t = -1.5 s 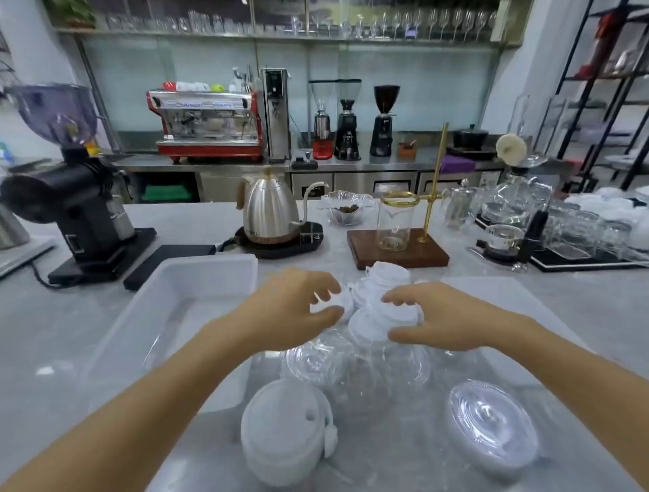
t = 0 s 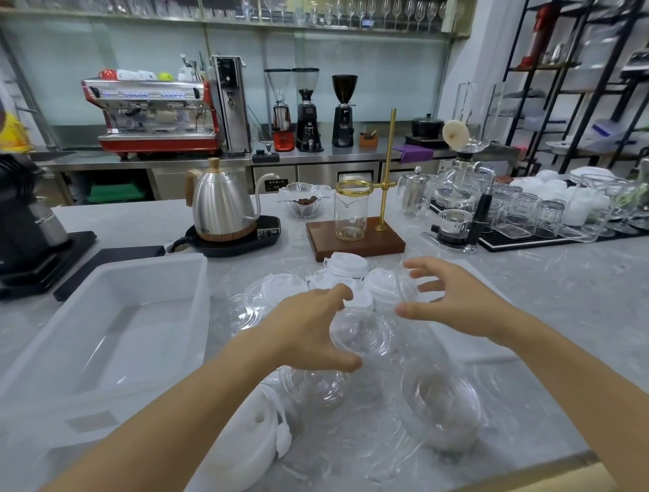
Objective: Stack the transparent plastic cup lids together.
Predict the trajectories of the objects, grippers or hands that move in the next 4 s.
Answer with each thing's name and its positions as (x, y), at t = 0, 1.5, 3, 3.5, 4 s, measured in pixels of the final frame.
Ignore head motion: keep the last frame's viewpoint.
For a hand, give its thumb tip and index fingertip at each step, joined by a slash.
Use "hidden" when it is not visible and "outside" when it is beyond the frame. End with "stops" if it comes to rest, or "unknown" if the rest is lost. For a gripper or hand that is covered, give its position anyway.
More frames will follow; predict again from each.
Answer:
transparent plastic cup lid: (360, 333) (336, 290) (295, 282) (286, 285) (239, 269)
transparent plastic cup lid: (406, 290) (354, 284) hidden hidden hidden
transparent plastic cup lid: (408, 343) (408, 343) (322, 261) (291, 278) hidden
left hand: (359, 360)/(352, 297) (375, 323)/(352, 247) (284, 245)/(318, 256) (283, 247)/(311, 256) (222, 234)/(248, 245)
right hand: (393, 310)/(399, 262) (358, 290)/(345, 266) (329, 299)/(318, 224) (298, 314)/(281, 229) (312, 414)/(304, 340)

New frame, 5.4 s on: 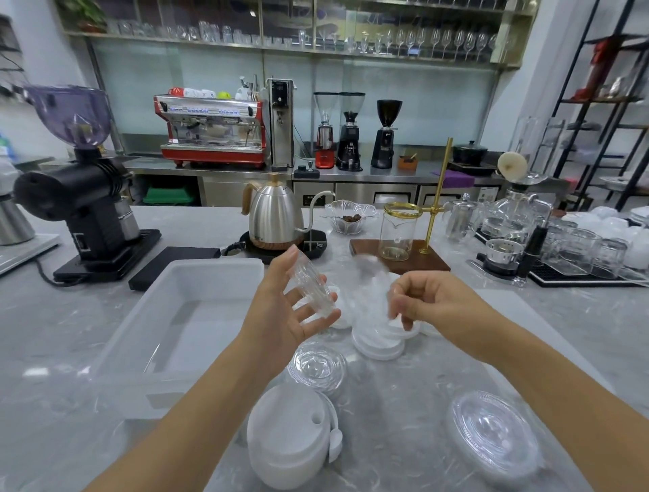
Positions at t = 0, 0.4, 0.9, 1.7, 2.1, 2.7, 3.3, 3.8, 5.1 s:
transparent plastic cup lid: (373, 289) (357, 271) (323, 287) hidden hidden hidden hidden hidden hidden
transparent plastic cup lid: hidden (353, 353) (353, 353) (340, 354) (346, 343) (288, 266) (256, 296) hidden hidden
transparent plastic cup lid: (316, 368) (316, 368) (316, 368) (316, 368) (316, 368) (316, 368) (316, 368) (316, 368) (319, 346)
left hand: (303, 251)/(314, 264) (309, 256)/(339, 267) (310, 245)/(355, 267) (256, 246)/(286, 258) (255, 249)/(285, 260) (268, 244)/(313, 261) (256, 251)/(301, 262) (241, 233)/(272, 243) (233, 252)/(261, 252)
right hand: (388, 302)/(394, 310) (391, 263)/(385, 259) (342, 262)/(334, 259) (345, 391)/(330, 331) (344, 349)/(336, 338) (311, 258)/(305, 241) (273, 270)/(275, 255) (310, 300)/(308, 289) (308, 363)/(313, 312)

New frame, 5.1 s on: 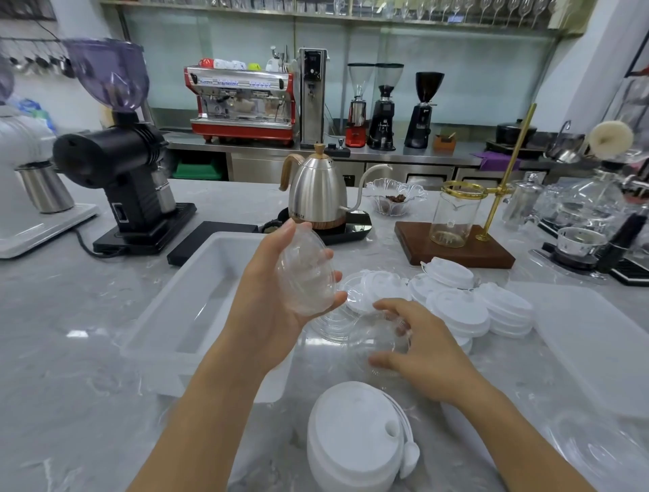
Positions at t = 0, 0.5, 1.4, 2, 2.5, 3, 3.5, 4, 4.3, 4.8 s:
transparent plastic cup lid: (377, 340) (388, 307) (299, 260) hidden hidden hidden hidden hidden hidden hidden
transparent plastic cup lid: (336, 323) (336, 323) (336, 323) (332, 309) (346, 272) (299, 252) (300, 253) hidden hidden hidden
left hand: (297, 229)/(322, 230) (299, 230)/(321, 229) (278, 218)/(322, 226) (252, 220)/(300, 228) (260, 219)/(300, 226) (267, 209)/(309, 222) (276, 205)/(321, 221) (277, 214)/(310, 224) (270, 218)/(307, 227) (271, 220)/(310, 227)
right hand: (366, 358)/(371, 302) (390, 313)/(390, 287) (296, 246)/(289, 218) (337, 342)/(318, 279) (342, 305)/(332, 234) (306, 295)/(289, 198) (307, 301)/(288, 200) (324, 274)/(317, 190) (383, 367)/(368, 299) (371, 377)/(359, 311)

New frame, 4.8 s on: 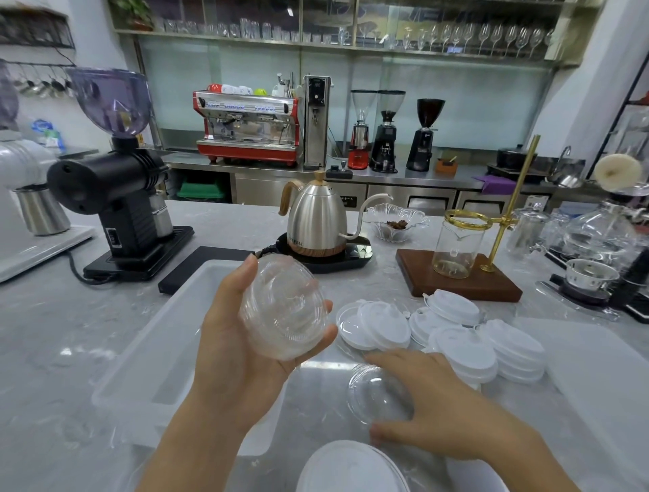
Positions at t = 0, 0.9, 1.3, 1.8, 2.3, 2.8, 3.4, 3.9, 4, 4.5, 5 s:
transparent plastic cup lid: (381, 396) (350, 221) (297, 279) (295, 301) hidden hidden hidden hidden hidden hidden hidden
left hand: (261, 260)/(303, 265) (273, 261)/(307, 265) (273, 258)/(314, 267) (277, 261)/(321, 263) (289, 269)/(318, 261) (297, 287)/(329, 273) (298, 283)/(336, 273) (301, 273)/(340, 258) (317, 275)/(348, 263) (500, 341)/(549, 343) (502, 481)/(496, 420)
right hand: (368, 431)/(356, 352) (386, 198)/(355, 218) (316, 245)/(308, 255) (293, 264)/(298, 260) (292, 343)/(279, 231) (281, 328)/(268, 244) (314, 292)/(299, 253) (326, 294)/(318, 266) (338, 300)/(331, 270) (517, 358)/(496, 316) outside/(589, 442)

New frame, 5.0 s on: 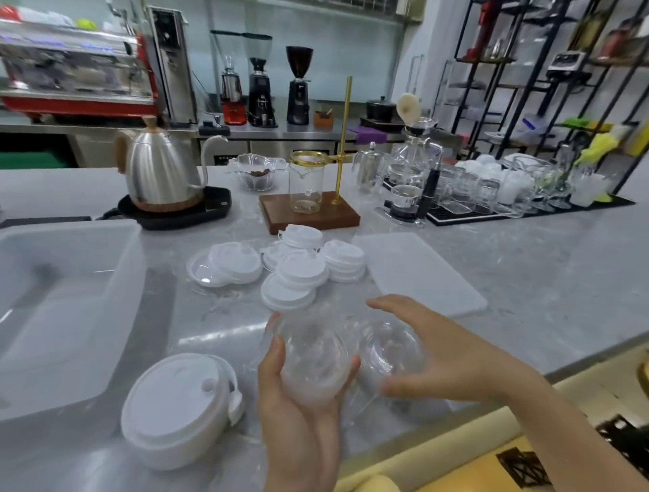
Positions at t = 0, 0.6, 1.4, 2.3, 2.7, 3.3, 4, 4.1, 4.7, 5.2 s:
stack of transparent plastic lids: (391, 352) (392, 334) (350, 323) (251, 254) (114, 195) (18, 202) (48, 269) (48, 272) (63, 288) (38, 278)
left hand: (281, 335)/(301, 303) (275, 336)/(301, 314) (356, 332)/(301, 270) (301, 298)/(236, 207) (132, 206)/(139, 167) outside outside/(32, 275) outside/(33, 274) outside/(15, 274) outside/(2, 272)
right hand: (378, 389)/(363, 300) (387, 367)/(372, 293) (339, 360)/(333, 265) (213, 300)/(210, 233) (111, 190)/(80, 113) outside/(5, 188) (26, 248)/(61, 248) (34, 251)/(72, 248) (34, 262)/(76, 261) (14, 218)/(49, 227)

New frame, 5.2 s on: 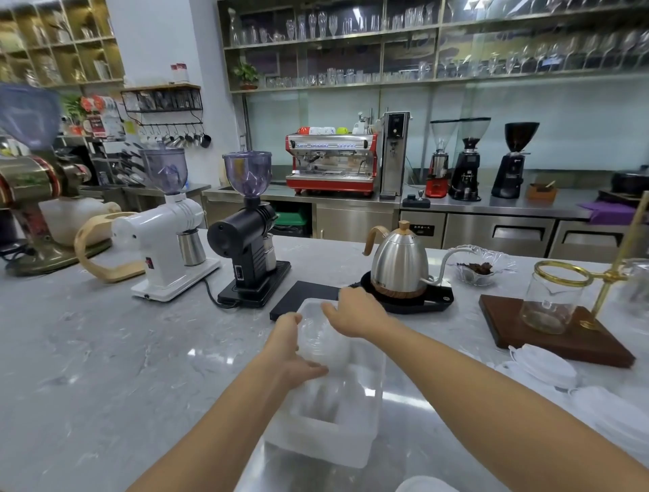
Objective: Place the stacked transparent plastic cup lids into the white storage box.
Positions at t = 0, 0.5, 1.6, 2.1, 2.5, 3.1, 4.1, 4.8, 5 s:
stack of white cup lids: (426, 486) (426, 486) outside outside outside (479, 470) (324, 343) (310, 407) (307, 407)
left hand: (309, 317)/(315, 339) (386, 450)/(388, 436) outside/(464, 472) outside/(517, 489) outside/(506, 475) (473, 488)/(456, 426) (314, 371)/(286, 336) (324, 437)/(265, 344) (325, 437)/(264, 345)
right hand: (326, 301)/(345, 314) (453, 398)/(445, 386) outside/(488, 475) outside/(531, 483) outside/(524, 481) outside/(535, 418) (335, 332)/(333, 320) (301, 375)/(295, 378) (292, 380)/(280, 379)

